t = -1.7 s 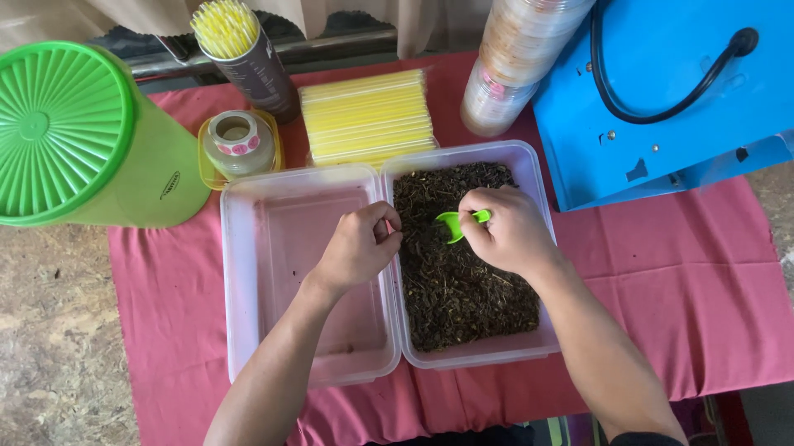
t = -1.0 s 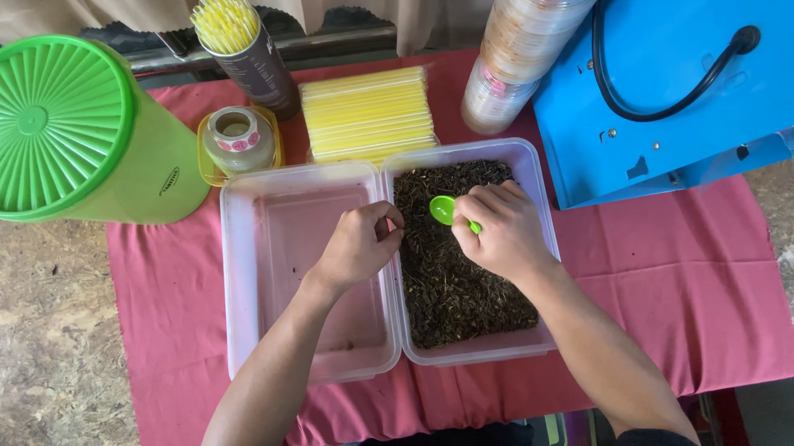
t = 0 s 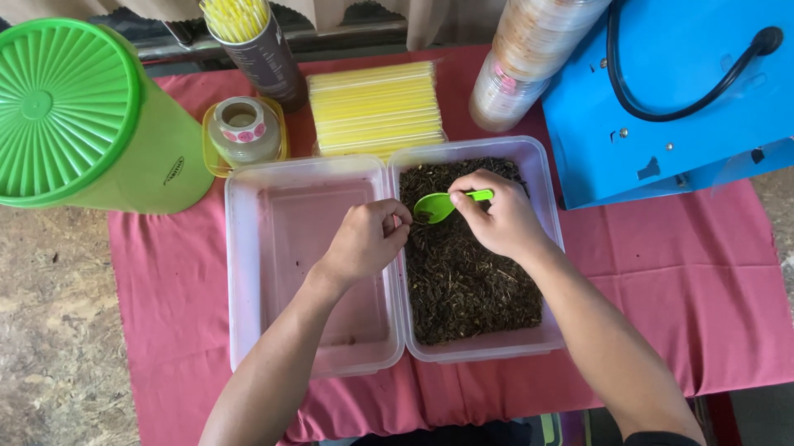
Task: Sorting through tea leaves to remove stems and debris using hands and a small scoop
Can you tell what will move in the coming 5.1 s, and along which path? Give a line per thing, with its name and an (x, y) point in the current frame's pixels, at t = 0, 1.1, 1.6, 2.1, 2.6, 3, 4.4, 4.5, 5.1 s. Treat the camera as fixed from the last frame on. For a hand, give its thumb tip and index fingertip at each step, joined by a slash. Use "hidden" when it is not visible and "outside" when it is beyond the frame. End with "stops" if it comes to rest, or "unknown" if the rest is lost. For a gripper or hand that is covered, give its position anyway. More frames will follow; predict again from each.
small green plastic scoop: (444, 204) (446, 202) (449, 209) (460, 213) (462, 207) (455, 207) (447, 206) (447, 206) (445, 219)
right hand: (454, 192)/(449, 193) (454, 199)/(450, 201) (457, 205)/(452, 204) (467, 199)/(466, 206) (472, 193)/(468, 198) (466, 190)/(462, 190) (456, 205)/(453, 208) (457, 204)/(454, 206) (454, 207)/(450, 215)

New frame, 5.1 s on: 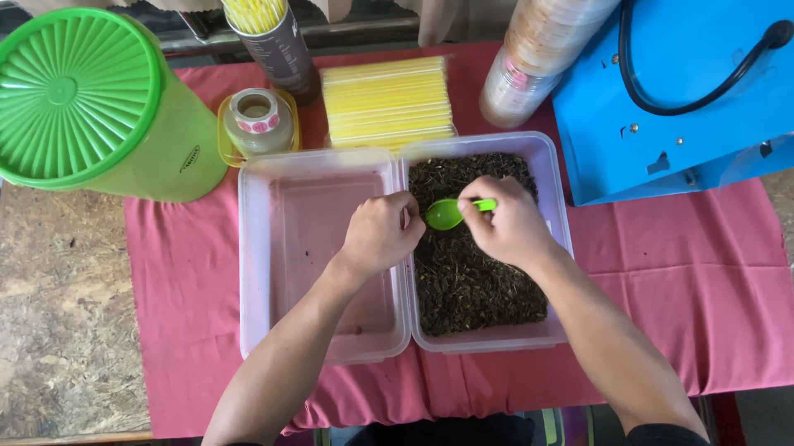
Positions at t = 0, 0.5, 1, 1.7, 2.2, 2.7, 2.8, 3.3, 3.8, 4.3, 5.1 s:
small green plastic scoop: (452, 212) (454, 208) (452, 208) (454, 230) (453, 232) (447, 228) (447, 229) (450, 219) (457, 207) (457, 196) (453, 210)
left hand: (416, 219)/(416, 217) (409, 216)/(410, 213) (360, 219)/(363, 218) (400, 224)/(399, 217) (420, 234)/(422, 227) (416, 234)/(421, 227) (416, 235)/(421, 226) (414, 231)/(419, 224) (426, 235)/(416, 227) (420, 225)/(418, 224) (419, 211)/(420, 208)
right hand: (460, 200)/(456, 208) (462, 195)/(465, 202) (458, 196)/(463, 201) (464, 213)/(471, 227) (462, 214)/(475, 229) (456, 207)/(458, 213) (456, 208)/(460, 216) (462, 198)/(458, 204) (475, 192)/(471, 195) (469, 190)/(465, 194) (465, 205)/(463, 209)

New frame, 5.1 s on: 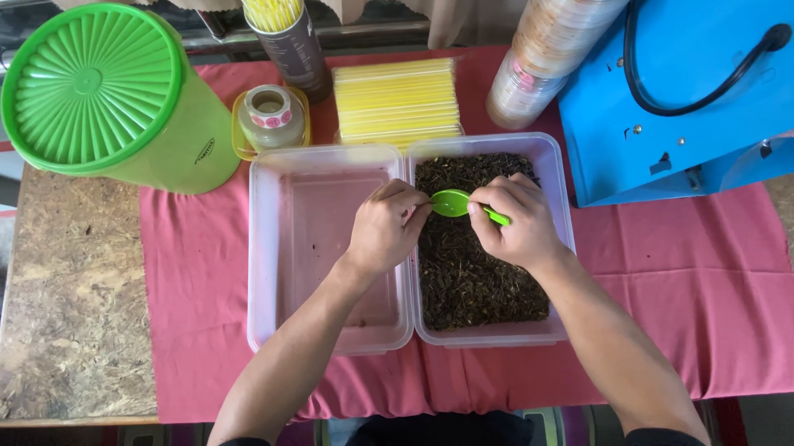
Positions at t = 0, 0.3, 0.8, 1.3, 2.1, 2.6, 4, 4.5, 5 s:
thin brown tea stem: (429, 203) (428, 207) (416, 190) (374, 209) hidden hidden hidden hidden hidden
left hand: (426, 206)/(427, 203) (426, 210)/(426, 203) (410, 194)/(417, 189) (366, 223)/(364, 220) (374, 224)/(369, 224) (418, 231)/(412, 223) (417, 219)/(416, 213) (419, 220)/(419, 214) (425, 214)/(425, 203)
right hand: (471, 199)/(469, 203) (479, 193)/(474, 201) (485, 181)/(484, 180) (478, 185)/(477, 187) (479, 183)/(479, 186) (468, 183)/(473, 184) (474, 202)/(462, 200) (483, 201)/(471, 198) (475, 198)/(461, 197)

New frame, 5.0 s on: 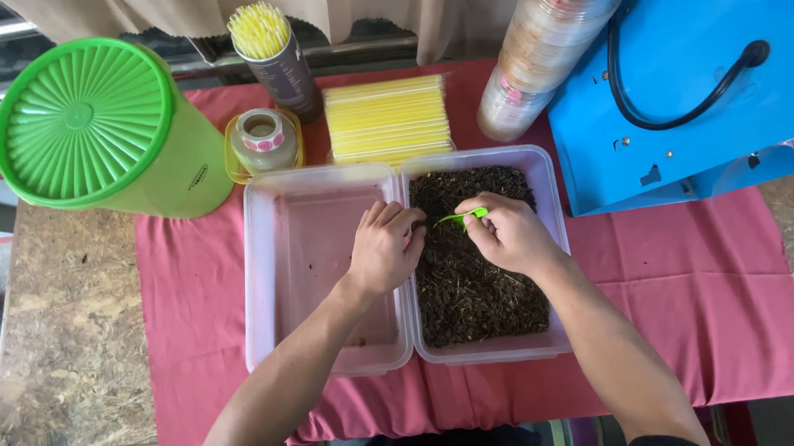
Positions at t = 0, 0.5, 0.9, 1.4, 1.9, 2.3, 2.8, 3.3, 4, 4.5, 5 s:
small green plastic scoop: (459, 216) (455, 221) (460, 215) (463, 214) (459, 218) (457, 219) (460, 213) (454, 208) (463, 214) (482, 187) (470, 184)
thin brown tea stem: hidden hidden hidden hidden hidden hidden (423, 216) (411, 207) (375, 243) hidden hidden
left hand: (421, 230)/(420, 219) (437, 233)/(432, 223) (431, 227)/(430, 224) (430, 225)/(427, 221) (426, 220)/(424, 218) (420, 216)/(418, 216) (415, 216)/(419, 210) (404, 208)/(410, 206) (359, 246)/(355, 238) (423, 233)/(414, 231) (420, 219)/(414, 223)
right hand: (470, 214)/(456, 213) (460, 221)/(448, 217) (469, 209)/(461, 211) (474, 211)/(467, 207) (470, 206)/(464, 202) (466, 203)/(463, 203) (465, 200)/(466, 197) (473, 206)/(461, 197) (478, 205)/(473, 206) (492, 186)/(488, 182) (480, 186)/(471, 181)

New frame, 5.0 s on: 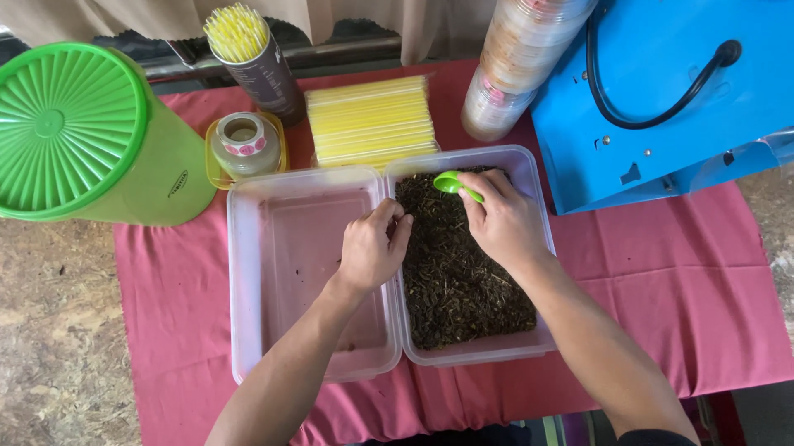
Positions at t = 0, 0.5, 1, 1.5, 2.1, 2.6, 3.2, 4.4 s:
small green plastic scoop: (454, 185) (443, 192) (446, 200) (453, 201) (448, 212) (448, 210) (438, 214) (455, 202)
right hand: (464, 186)/(455, 181) (456, 195)/(445, 188) (456, 203)/(445, 199) (455, 202)/(450, 203) (464, 208)/(453, 211) (457, 204)/(457, 208) (452, 207)/(442, 209) (464, 194)/(459, 194)

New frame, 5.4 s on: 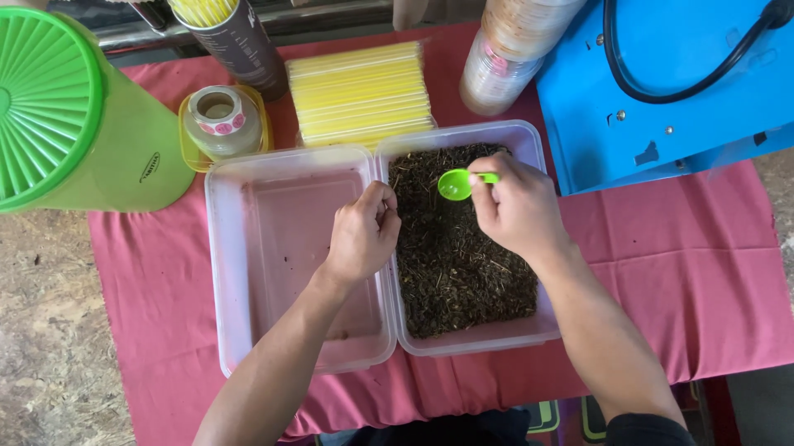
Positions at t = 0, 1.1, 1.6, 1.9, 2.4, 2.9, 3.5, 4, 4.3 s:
small green plastic scoop: (462, 183) (455, 176) (442, 165) (442, 167) (440, 179) (450, 194) (447, 204) stops
right hand: (471, 175)/(468, 175) (473, 168)/(467, 172) (453, 171)/(442, 166) (453, 176)/(443, 170) (450, 182)/(440, 181) (466, 182)/(456, 188) (459, 192)/(453, 199) (455, 193)/(449, 200) (452, 195)/(447, 202)

